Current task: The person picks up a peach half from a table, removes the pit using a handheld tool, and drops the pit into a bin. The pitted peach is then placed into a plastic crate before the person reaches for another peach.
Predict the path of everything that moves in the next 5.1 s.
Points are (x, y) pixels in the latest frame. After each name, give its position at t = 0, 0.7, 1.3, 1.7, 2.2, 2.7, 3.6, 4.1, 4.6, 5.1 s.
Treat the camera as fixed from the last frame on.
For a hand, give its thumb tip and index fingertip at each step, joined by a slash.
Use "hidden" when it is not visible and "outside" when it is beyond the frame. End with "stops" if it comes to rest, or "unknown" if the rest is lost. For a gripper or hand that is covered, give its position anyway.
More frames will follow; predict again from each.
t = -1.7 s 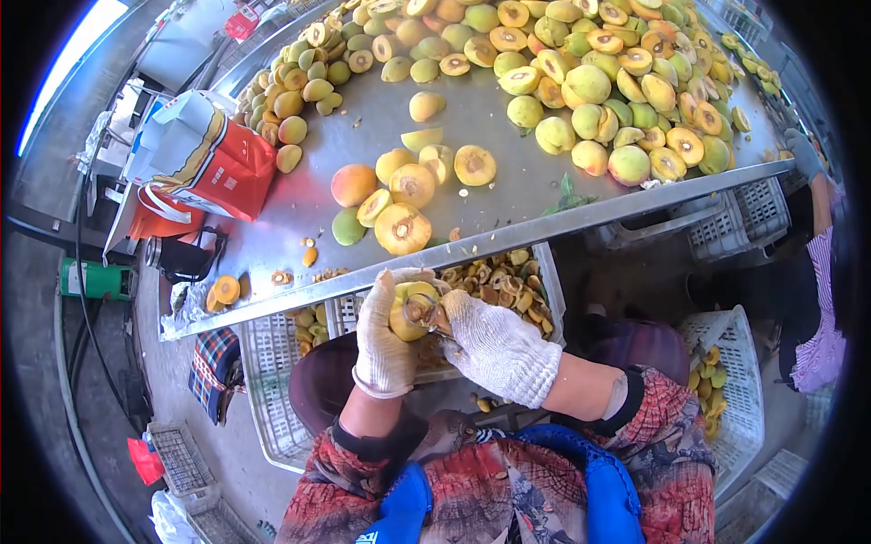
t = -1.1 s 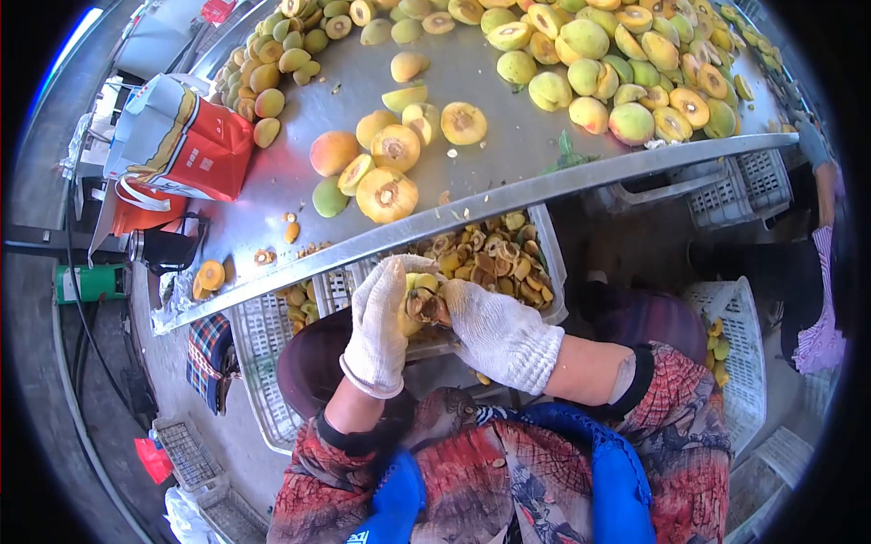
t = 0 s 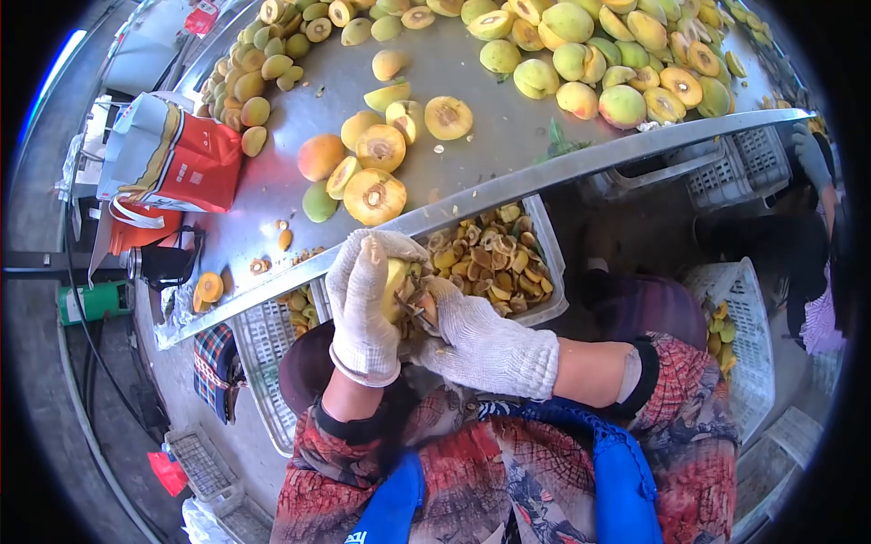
metal pitting tool with wooden handle: (423, 307) (415, 288) (434, 316) (433, 331) (424, 329) (419, 336) (415, 282) (413, 292) (421, 286) (425, 231)
yellow-green peach half: (399, 288) (405, 269) (414, 289) (409, 293) (394, 290) (402, 290) (400, 264) (281, 287) hidden hidden
left hand: (361, 243)/(407, 256) (390, 241)/(399, 238) (442, 276)/(438, 266) (448, 296)/(443, 284) (428, 284)/(432, 273) (441, 299)/(437, 290) (371, 222)/(392, 222) (236, 256)/(264, 250) (368, 202)/(338, 188) (369, 177)/(372, 153)
right hand: (417, 345)/(412, 299) (407, 334)/(409, 314) (423, 357)/(425, 342) (418, 370)/(422, 348) (413, 377)/(413, 357) (409, 385)/(413, 381) (424, 309)/(424, 279) (442, 298)/(424, 271) (444, 304)/(447, 283) (420, 267)/(422, 230)

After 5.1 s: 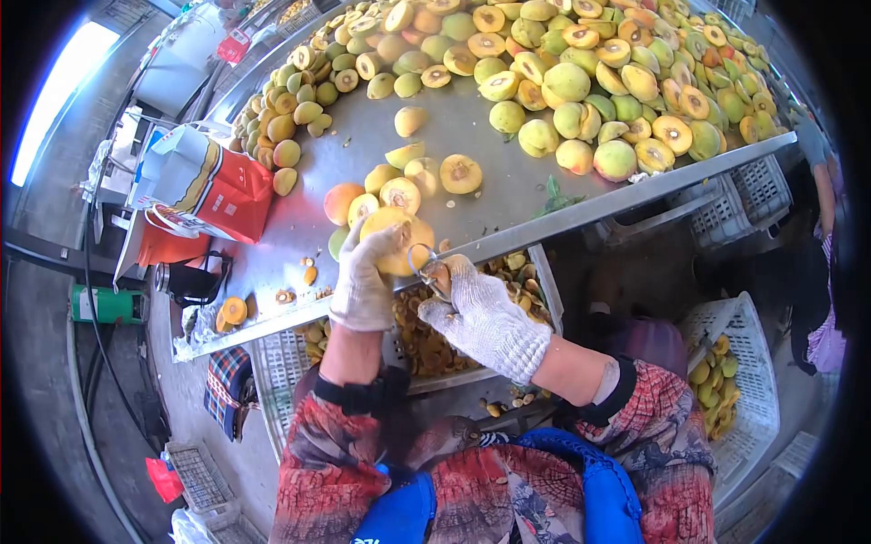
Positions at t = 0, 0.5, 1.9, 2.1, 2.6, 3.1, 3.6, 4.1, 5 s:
metal pitting tool with wooden handle: (434, 276) (431, 296) (434, 364) (435, 363) (437, 363) (435, 369) (433, 366) (432, 360) (433, 327)
large orange peach half: (399, 242) (401, 288) (414, 328) (415, 324) (416, 326) (417, 330) (424, 329) (428, 325) (281, 342)
left hand: (390, 230)/(393, 208) (337, 265)/(391, 242) (421, 333)/(430, 304) (426, 331)/(430, 301) (425, 330)/(426, 299) (434, 335)/(433, 305) (445, 334)/(448, 321) (409, 309)/(433, 294) (282, 332)/(274, 313)
right hand: (428, 305)/(431, 275) (431, 329)/(430, 293) (426, 399)/(430, 367) (427, 398)/(433, 363) (430, 397)/(432, 363) (428, 398)/(432, 372) (431, 396)/(432, 362) (433, 383)/(437, 362) (462, 344)/(446, 321)

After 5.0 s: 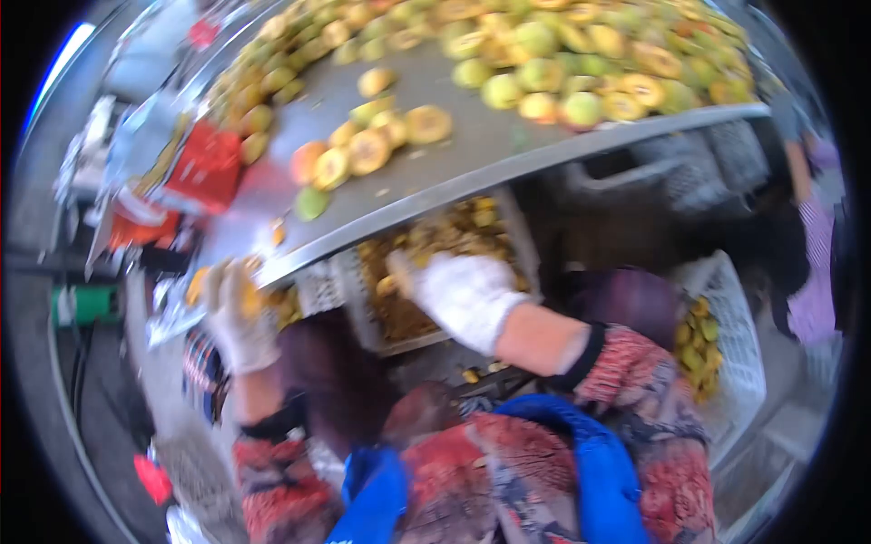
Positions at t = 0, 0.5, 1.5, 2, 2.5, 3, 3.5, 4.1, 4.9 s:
metal pitting tool with wooden handle: (400, 272) (623, 147) hidden hidden (694, 223) (682, 194) (378, 253) (408, 217) (384, 217)
yellow peach half: (389, 128) (389, 128) (389, 128) (389, 128) (389, 128) (389, 128) (389, 128) (396, 123) (348, 203)
white plastic crate of peach halves: (714, 340) (714, 340) hidden hidden (707, 297) (689, 283) stops
right hand: (432, 288)/(414, 265) (630, 204)/(627, 181) unknown

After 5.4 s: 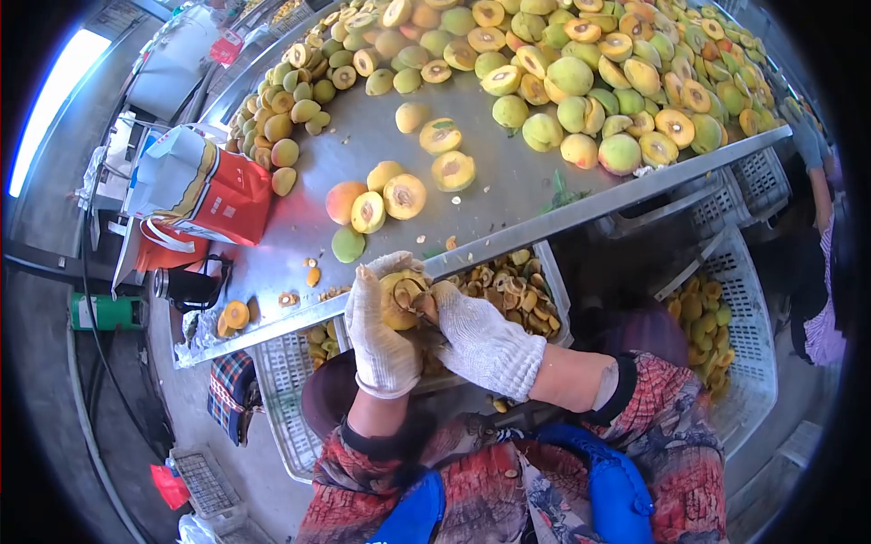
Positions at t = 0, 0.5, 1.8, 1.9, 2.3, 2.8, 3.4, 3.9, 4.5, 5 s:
metal pitting tool with wooden handle: (425, 305) (418, 331) (428, 355) (424, 357) (412, 359) (411, 353) (418, 344) (425, 329) (435, 308) (419, 328)
yellow peach half: (401, 299) (399, 322) (412, 314) (411, 316) (407, 320) (402, 318) (396, 309) (349, 324) (381, 317) (394, 318)
left hand: (355, 274)/(402, 259) (368, 296)/(407, 288) (421, 316)/(422, 309) (417, 317)/(421, 312) (425, 321)/(429, 320) (415, 305)/(425, 317) (341, 280)/(395, 285) (285, 302)/(343, 296) (328, 293)/(385, 293) (340, 289)/(398, 291)
right hand: (430, 337)/(421, 304) (417, 363)/(415, 328) (417, 389)/(411, 359) (415, 391)/(412, 365) (402, 398)/(406, 386) (407, 389)/(409, 390) (434, 365)/(422, 344) (458, 340)/(453, 323) (465, 314)/(463, 300) (443, 344)/(424, 328)

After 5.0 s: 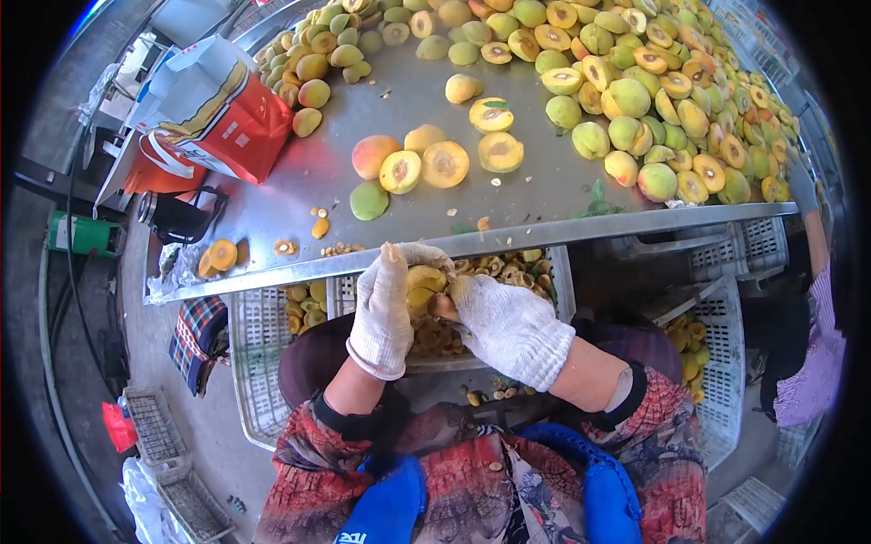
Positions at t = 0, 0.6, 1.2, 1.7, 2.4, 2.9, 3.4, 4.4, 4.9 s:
metal pitting tool with wooden handle: (444, 305) (452, 305) (455, 277) (453, 282) (445, 313) (450, 300) (441, 327) (461, 307) (450, 294)
green peach half: (369, 200) (369, 200) (354, 198) (420, 275) (430, 305) (437, 277) (437, 292) (454, 278) (401, 260)
left hand: (383, 244)/(439, 260) (286, 281)/(269, 267) (346, 182)/(362, 174) (383, 238)/(432, 241) (413, 267)/(448, 268) (431, 266)/(453, 242) (460, 281)/(459, 286) (455, 228)/(473, 252) (363, 201)/(408, 217)
right hand: (465, 327)/(449, 306) (481, 320)/(483, 299) (453, 313)/(461, 275) (461, 315)/(456, 284) (448, 341)/(438, 308) (445, 337)/(451, 300) (435, 358)/(440, 323) (456, 355)/(443, 344) (476, 305)/(479, 296)

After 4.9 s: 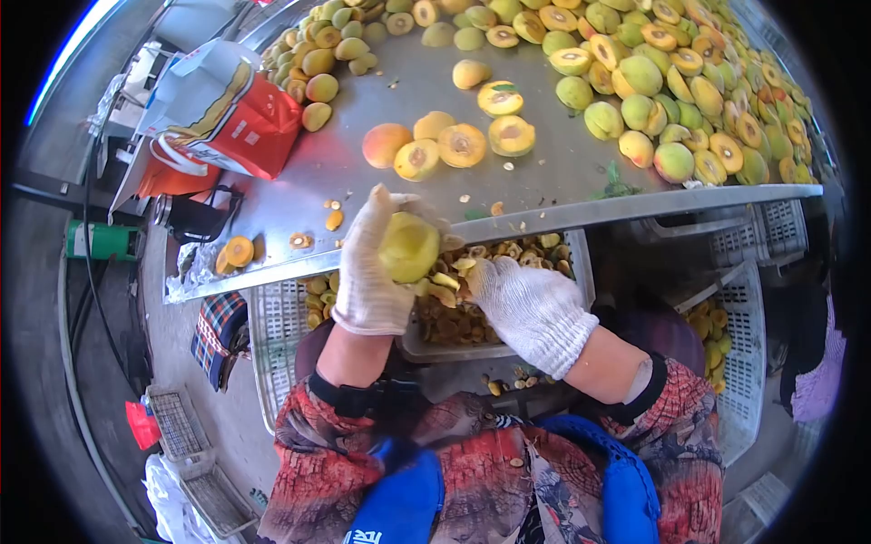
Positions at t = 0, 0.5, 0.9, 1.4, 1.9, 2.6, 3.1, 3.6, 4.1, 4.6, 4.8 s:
metal pitting tool with wooden handle: (463, 282) (427, 306) (445, 293) (481, 276) (501, 227) (459, 285) (455, 308) (457, 283) (459, 310) (456, 318) (460, 306)
green peach half: (408, 248) (386, 288) (361, 296) hidden hidden hidden hidden hidden hidden hidden hidden
yellow peach half: (416, 159) (416, 159) (416, 159) (416, 159) (423, 192) (429, 275) (444, 300) (447, 267) (457, 278) (452, 283) (453, 265)
left hand: (367, 189)/(414, 204) (348, 241)/(403, 251) (341, 265)/(372, 268) (416, 157)/(389, 147) (436, 180)/(433, 164) (371, 217)/(424, 212) (416, 243)/(443, 245) (408, 244)/(443, 226) (445, 256)/(466, 256) (484, 257)/(475, 274) (461, 257)/(474, 242)
right hand: (489, 292)/(493, 283) (452, 330)/(437, 304) (469, 297)/(481, 288) (496, 291)/(505, 286) (489, 262)/(494, 223) (466, 316)/(462, 287) (462, 341)/(460, 305) (455, 326)/(459, 283) (450, 347)/(454, 309) (448, 347)/(458, 322) (454, 344)/(459, 327)

